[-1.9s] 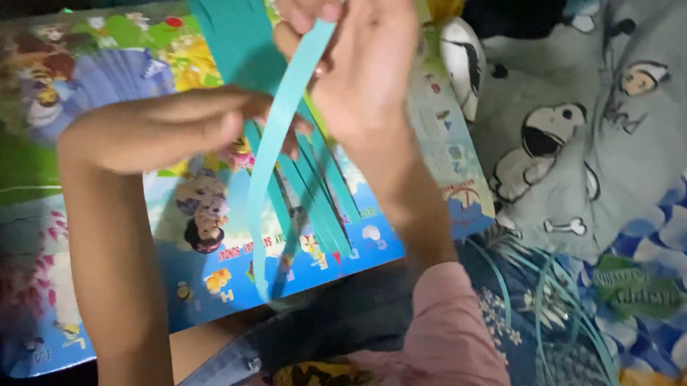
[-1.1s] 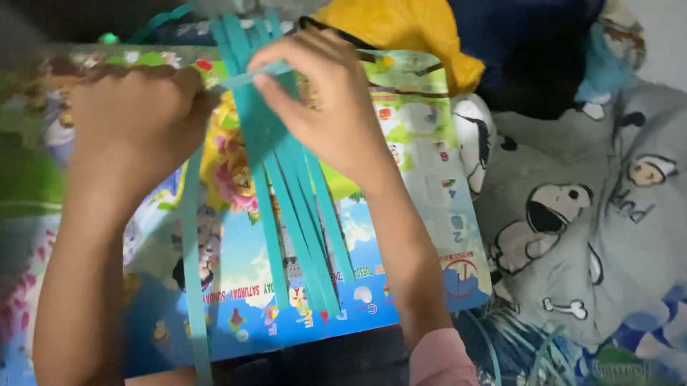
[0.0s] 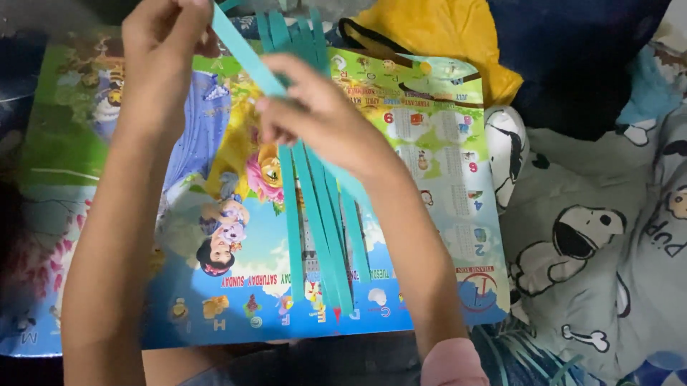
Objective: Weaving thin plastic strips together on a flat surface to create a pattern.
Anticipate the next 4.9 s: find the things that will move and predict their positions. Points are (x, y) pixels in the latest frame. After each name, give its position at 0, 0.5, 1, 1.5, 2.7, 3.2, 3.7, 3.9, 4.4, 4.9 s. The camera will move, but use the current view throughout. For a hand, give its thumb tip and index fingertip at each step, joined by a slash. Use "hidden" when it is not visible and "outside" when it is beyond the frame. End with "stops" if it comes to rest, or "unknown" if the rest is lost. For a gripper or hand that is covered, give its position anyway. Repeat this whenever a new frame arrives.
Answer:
single teal plastic strip: (295, 113) (466, 121) (492, 159) (476, 178) (470, 131) (465, 132) (469, 132) (470, 136) (481, 139) (470, 142)
bunch of teal plastic strips: (311, 161) (311, 161) (314, 148) (318, 149) (317, 151) (316, 152) (321, 148) (321, 151) (324, 153) (323, 157)
left hand: (204, 3)/(203, 35) (281, 65)/(284, 67) (301, 163)/(323, 172) (335, 145)/(337, 116) (302, 185)/(292, 188) (308, 189)/(313, 179) (332, 189)/(346, 173) (327, 182)/(346, 176) (313, 186)/(332, 192) (307, 180)/(327, 184)
right hand: (261, 105)/(254, 65) (445, 122)/(438, 105) (467, 162)/(457, 132) (451, 181)/(434, 156) (461, 158)/(479, 104) (459, 157)/(475, 102) (457, 157)/(474, 105) (464, 159)/(484, 107) (467, 160)/(487, 108) (466, 168)/(479, 115)

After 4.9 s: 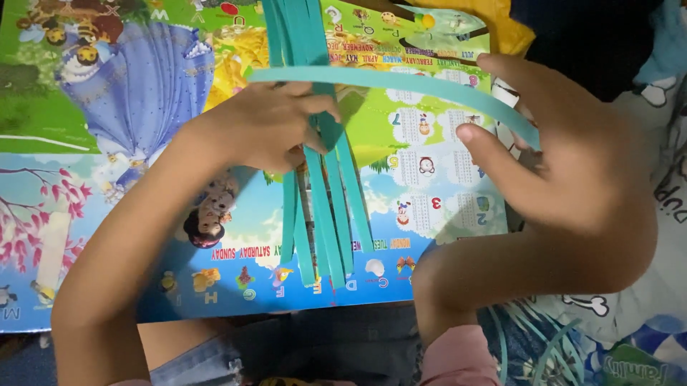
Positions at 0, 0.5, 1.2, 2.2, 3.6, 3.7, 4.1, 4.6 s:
single teal plastic strip: (478, 101) (475, 104) (467, 115) (454, 113) (434, 121) (433, 120) (427, 115) (431, 113)
left hand: (296, 150)/(319, 154) (301, 165)/(316, 170) (309, 186)/(302, 177) (311, 178)/(277, 171) (301, 163)/(333, 174) (295, 161)/(331, 173) (301, 189)/(303, 185) (303, 172)/(324, 164)
right hand: (472, 131)/(490, 67) (464, 133)/(480, 70) (449, 139)/(463, 74) (438, 136)/(450, 72) (417, 138)/(419, 75) (416, 136)/(412, 69) (412, 135)/(414, 74) (417, 134)/(420, 64)

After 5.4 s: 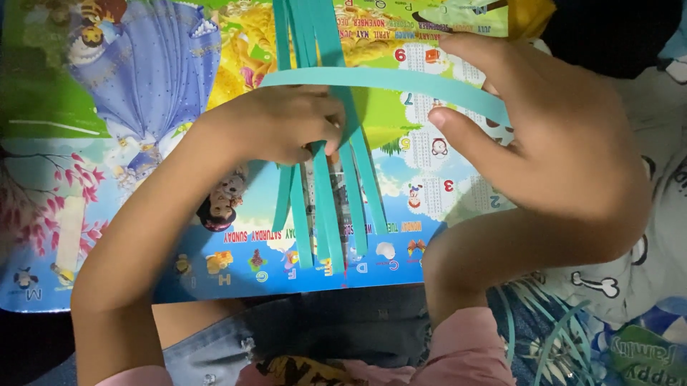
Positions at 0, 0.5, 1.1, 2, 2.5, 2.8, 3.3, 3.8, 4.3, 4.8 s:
single teal plastic strip: (462, 94) (462, 93) (466, 95) (462, 101) (460, 154) (468, 144) (452, 128) (463, 133) (459, 132) (437, 146)
bunch of teal plastic strips: (319, 113) (318, 110) (313, 111) (304, 109) (307, 103) (321, 110) (316, 110) (315, 112) (314, 111) (309, 113)
left hand: (298, 142)/(327, 157) (297, 139)/(322, 155) (303, 116)/(307, 118) (284, 55)/(292, 19) (317, 34)/(295, 59) (367, 136)/(323, 216) (380, 165)/(347, 170) (354, 167)/(375, 143) (361, 160)/(378, 149) (357, 133)/(361, 130)
right hand: (444, 117)/(448, 39) (445, 115)/(445, 38) (445, 117)/(451, 36) (441, 116)/(439, 37) (431, 176)/(435, 122) (508, 120)/(464, 123) (375, 178)/(372, 129) (428, 142)/(419, 132) (405, 152)/(417, 145) (365, 169)/(381, 158)

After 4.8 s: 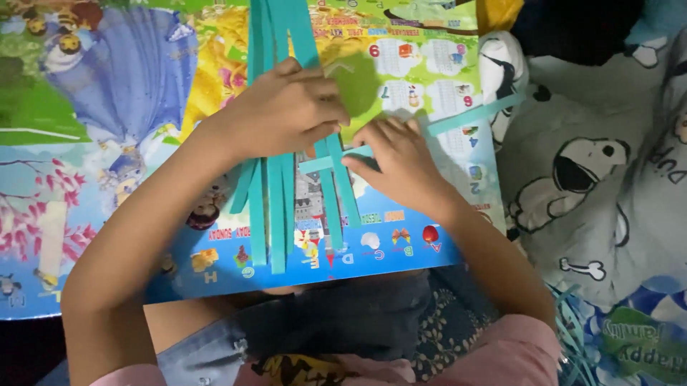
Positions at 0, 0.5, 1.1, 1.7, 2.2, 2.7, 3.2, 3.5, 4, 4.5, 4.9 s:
left hand: (335, 124)/(339, 122) (277, 167)/(285, 141) (283, 180)/(295, 151) (275, 187)/(298, 173) (281, 177)/(299, 167) (295, 165)/(297, 150) (282, 175)/(297, 149) (291, 153)/(288, 102) (285, 149)/(276, 96) (263, 131)/(239, 132) (272, 135)/(283, 136)
right hand: (346, 160)/(361, 149) (354, 147)/(360, 144) (347, 153)/(352, 147) (352, 149)/(364, 139) (350, 149)/(357, 139) (353, 150)/(358, 138) (356, 147)/(362, 135) (354, 150)/(364, 136) stops

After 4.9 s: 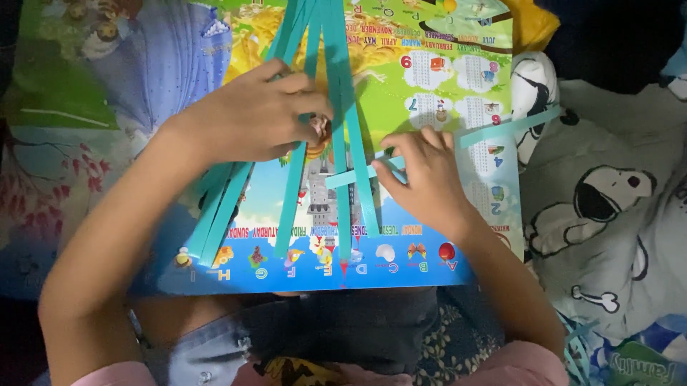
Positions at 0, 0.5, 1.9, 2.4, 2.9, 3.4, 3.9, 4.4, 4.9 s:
single teal plastic strip: (445, 145) (438, 148) (411, 159) (395, 158) (398, 159) (395, 161) (390, 158) (384, 151) (391, 149)
bunch of teal plastic strips: (306, 107) (309, 107) (306, 102) (300, 102) (308, 102) (318, 102) (318, 102) (312, 102) (315, 97)
left hand: (294, 140)/(305, 141) (289, 142)/(311, 138) (300, 111)/(302, 116) (277, 88)/(249, 70) (274, 91)/(294, 87) (277, 127)/(268, 135) (247, 78)/(254, 91) (245, 124)/(226, 96) (244, 101)/(271, 77)
right hand: (375, 165)/(386, 147) (376, 172)/(376, 158) (377, 160)/(375, 141) (372, 162)/(369, 142) (371, 162)/(369, 145) (369, 164)/(367, 146) (377, 161)/(378, 142) (394, 155)/(385, 143) (374, 152)/(366, 131)

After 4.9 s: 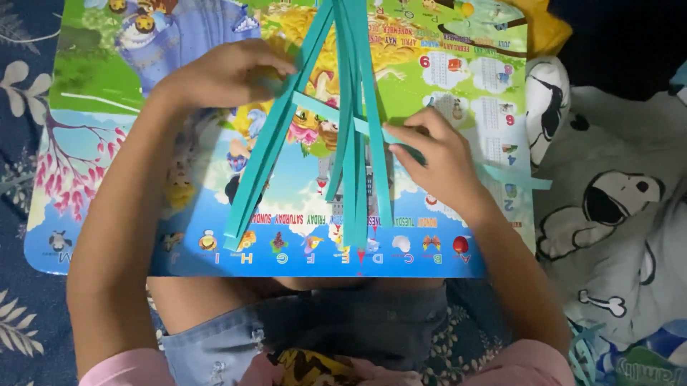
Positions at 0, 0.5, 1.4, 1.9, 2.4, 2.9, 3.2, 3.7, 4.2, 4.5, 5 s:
single teal plastic strip: (408, 143) (400, 129) (400, 153) hidden hidden hidden hidden hidden hidden hidden hidden
bunch of teal plastic strips: (338, 91) (333, 94) (338, 92) (336, 101) (341, 108) (337, 96) (340, 94) (333, 107) (339, 99) (320, 90) (336, 75)
left hand: (271, 93)/(296, 72) (283, 93)/(287, 87) (293, 99)/(283, 90) (342, 113)/(292, 71) (336, 117)/(300, 76) (335, 114)/(299, 75) (328, 110)/(324, 83) (295, 83)/(320, 80) (326, 120)/(313, 89) (277, 89)/(287, 76) (264, 75)/(262, 63)
right hand: (391, 145)/(385, 125) (384, 133)/(388, 109) (403, 164)/(402, 132) unknown

